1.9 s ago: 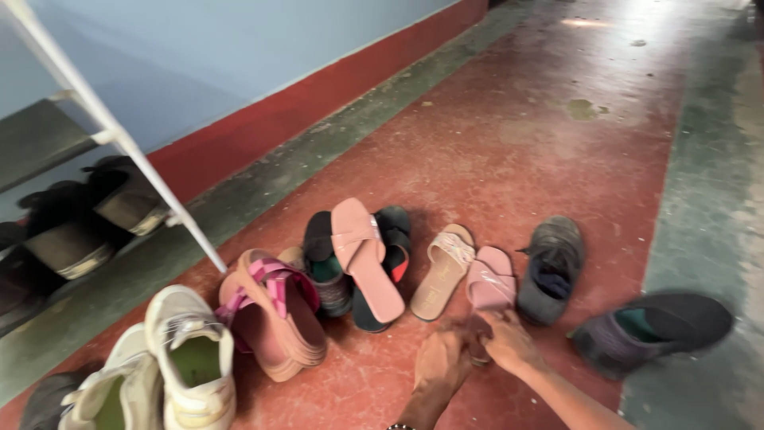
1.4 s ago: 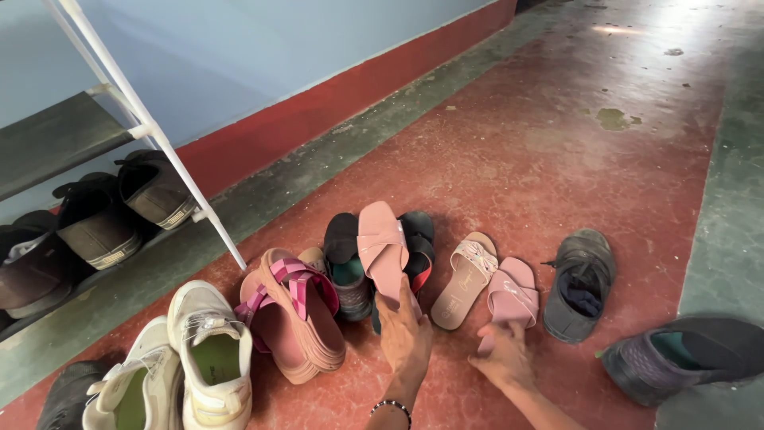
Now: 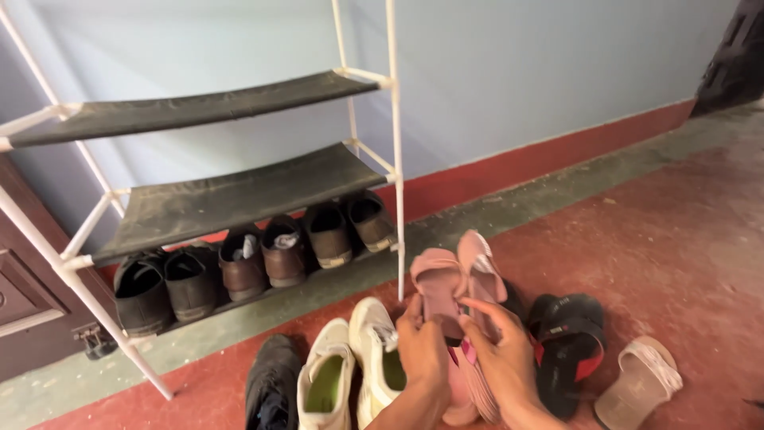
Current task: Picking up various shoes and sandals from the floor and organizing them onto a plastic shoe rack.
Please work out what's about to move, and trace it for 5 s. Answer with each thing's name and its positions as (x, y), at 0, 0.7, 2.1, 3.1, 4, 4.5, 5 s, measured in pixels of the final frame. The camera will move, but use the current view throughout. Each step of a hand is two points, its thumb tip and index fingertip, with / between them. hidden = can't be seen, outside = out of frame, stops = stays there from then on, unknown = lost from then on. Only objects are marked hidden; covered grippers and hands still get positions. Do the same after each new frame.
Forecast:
dusty pink cross-strap slide: (438, 290) (337, 219) (311, 172) (321, 169) stops
dusty pink cross-strap slide: (480, 277) (386, 202) (359, 169) (356, 155) (357, 157) stops
left hand: (432, 316)/(422, 296) (338, 259)/(320, 233) (334, 186)/(321, 173) (349, 180)/(338, 179) (344, 185)/(340, 171) (349, 202)/(342, 172) (388, 264)/(384, 226)
right hand: (466, 321)/(469, 303) (367, 256)/(369, 231) (353, 182)/(355, 174) (355, 175)/(355, 169) (353, 183)/(350, 170) (357, 195)/(364, 170) (394, 257)/(393, 225)

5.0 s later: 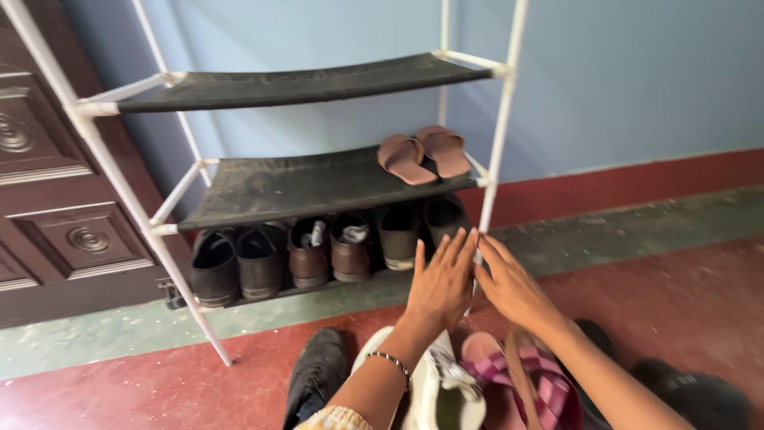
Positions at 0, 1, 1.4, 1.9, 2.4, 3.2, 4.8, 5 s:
beige sandal with patterned strap: hidden (630, 429) (630, 429) (612, 395) (602, 396) outside outside outside
pink platform sandal with magenta straps: (537, 385) outside outside (525, 425) (511, 419) (530, 418) stops
left hand: (469, 274)/(472, 231) (525, 396)/(531, 358) (526, 406)/(550, 368) (513, 385)/(540, 357) (502, 372)/(526, 357) (627, 414)/(622, 385) outside outside
right hand: (477, 267)/(481, 230) (539, 397)/(526, 367) (582, 406)/(576, 396) (555, 383)/(547, 367) (574, 410)/(565, 372) outside/(664, 410) outside outside

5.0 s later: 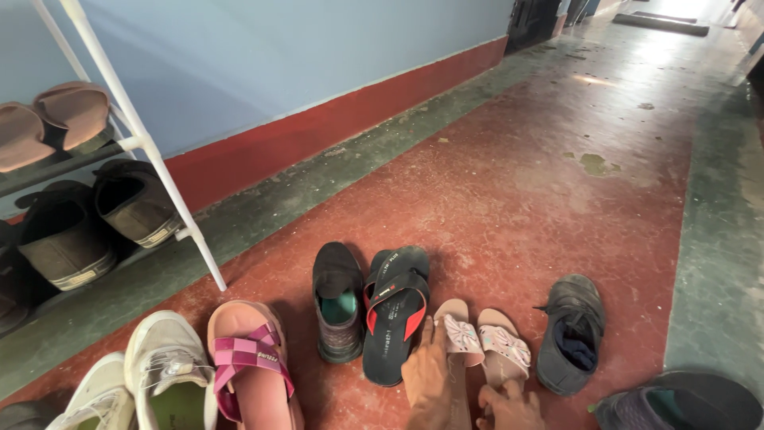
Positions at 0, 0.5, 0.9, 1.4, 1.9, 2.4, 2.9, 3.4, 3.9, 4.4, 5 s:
dusty pink cross-strap slide: (17, 136) (17, 136) (17, 136) (17, 136) (17, 136) (17, 136) (17, 136) (17, 136) (17, 136) (17, 136) outside
beige sandal with patterned strap: (504, 354) (502, 356) (500, 353) (449, 259) (190, 217) outside outside outside outside outside outside
beige sandal with patterned strap: (457, 346) (451, 350) (429, 320) (386, 262) (82, 237) outside outside outside outside outside outside
left hand: (440, 353)/(436, 318) (475, 411)/(437, 355) unknown
right hand: (484, 428)/(485, 403) (480, 413)/(501, 372) (472, 403)/(485, 370) (417, 318)/(438, 283) (168, 296)/(187, 246) outside outside outside outside outside outside

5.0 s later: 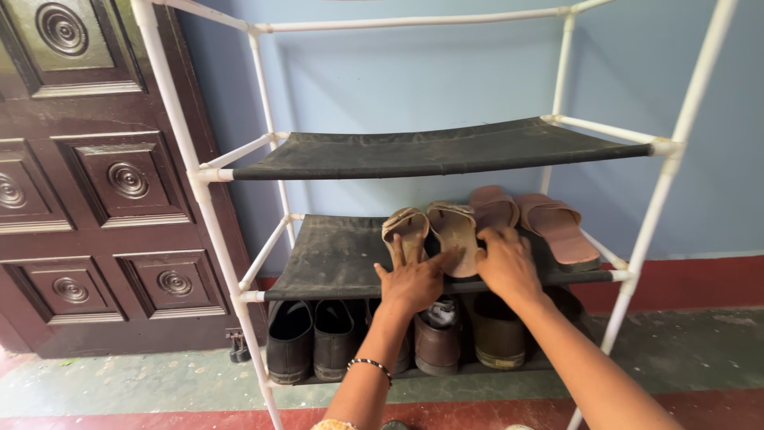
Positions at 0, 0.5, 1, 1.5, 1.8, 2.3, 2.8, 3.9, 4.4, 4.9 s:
dusty pink cross-strap slide: (494, 213) (499, 215) (507, 227) (520, 231) stops
beige sandal with patterned strap: (455, 236) (459, 234) (462, 237) (463, 237) (463, 231) (471, 232) (473, 239) stops
beige sandal with patterned strap: (406, 234) (409, 235) (409, 239) (408, 234) (414, 232) (421, 232) (422, 244) stops
left hand: (434, 275)/(454, 249) (483, 272)/(472, 254) (483, 274)/(472, 264) (446, 260)/(423, 238) (449, 267)/(433, 263) (454, 270)/(438, 262) (459, 274)/(449, 247) outside/(532, 393) outside outside
right hand: (476, 249)/(476, 232) (498, 262)/(490, 242) (512, 265)/(502, 253) (489, 263)/(492, 240) (456, 267)/(452, 255) (469, 270)/(462, 258) (472, 273)/(470, 248) outside/(546, 382) outside outside

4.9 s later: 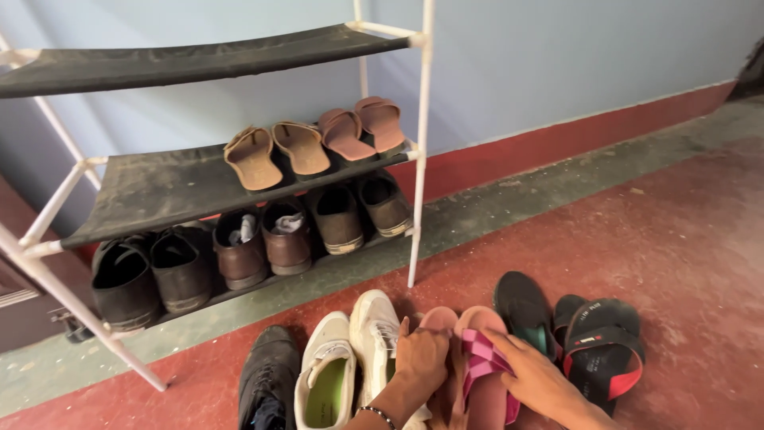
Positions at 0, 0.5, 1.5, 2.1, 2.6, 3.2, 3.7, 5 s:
pink platform sandal with magenta straps: (486, 370) (497, 363) (480, 338) (474, 349) (470, 355) (461, 315) (363, 225) (138, 152)
pink platform sandal with magenta straps: (438, 358) (442, 355) (428, 340) (423, 328) (434, 331) (411, 299) (265, 220) (92, 166)
left hand: (437, 351)/(439, 339) (438, 356)/(432, 327) (414, 313)/(413, 294) (443, 354)/(442, 305) (458, 385)/(455, 312) (436, 340)/(419, 273) (314, 283)/(272, 188) (123, 187)/(81, 174)
right hand: (505, 376)/(482, 326) (516, 358)/(494, 321) (495, 312)/(482, 283) unknown

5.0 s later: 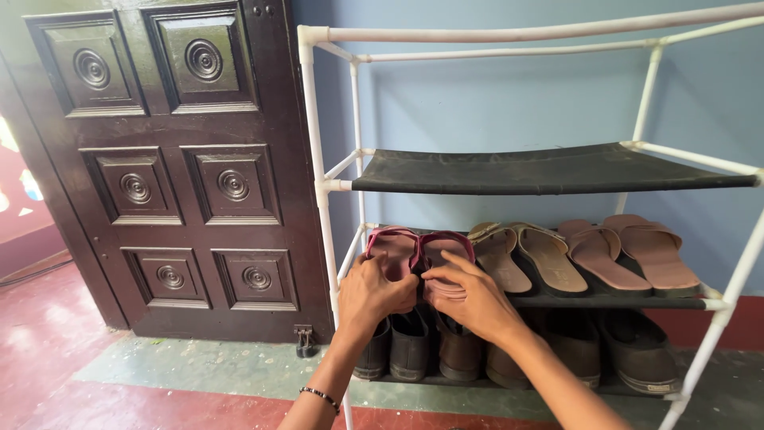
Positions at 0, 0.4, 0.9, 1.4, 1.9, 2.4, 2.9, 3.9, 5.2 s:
left hand: (411, 279)/(381, 258) (411, 265)/(378, 241) (407, 266)/(384, 246) (409, 272)/(387, 250) (416, 270)/(393, 244) (415, 280)/(407, 257) (420, 276)/(412, 254) (421, 288)/(413, 254) outside
right hand: (430, 304)/(424, 274) (421, 287)/(418, 260) (419, 285)/(418, 265) (422, 284)/(422, 262) (420, 287)/(420, 261) (427, 291)/(428, 252) (424, 288)/(426, 257) (426, 304)/(437, 262) outside

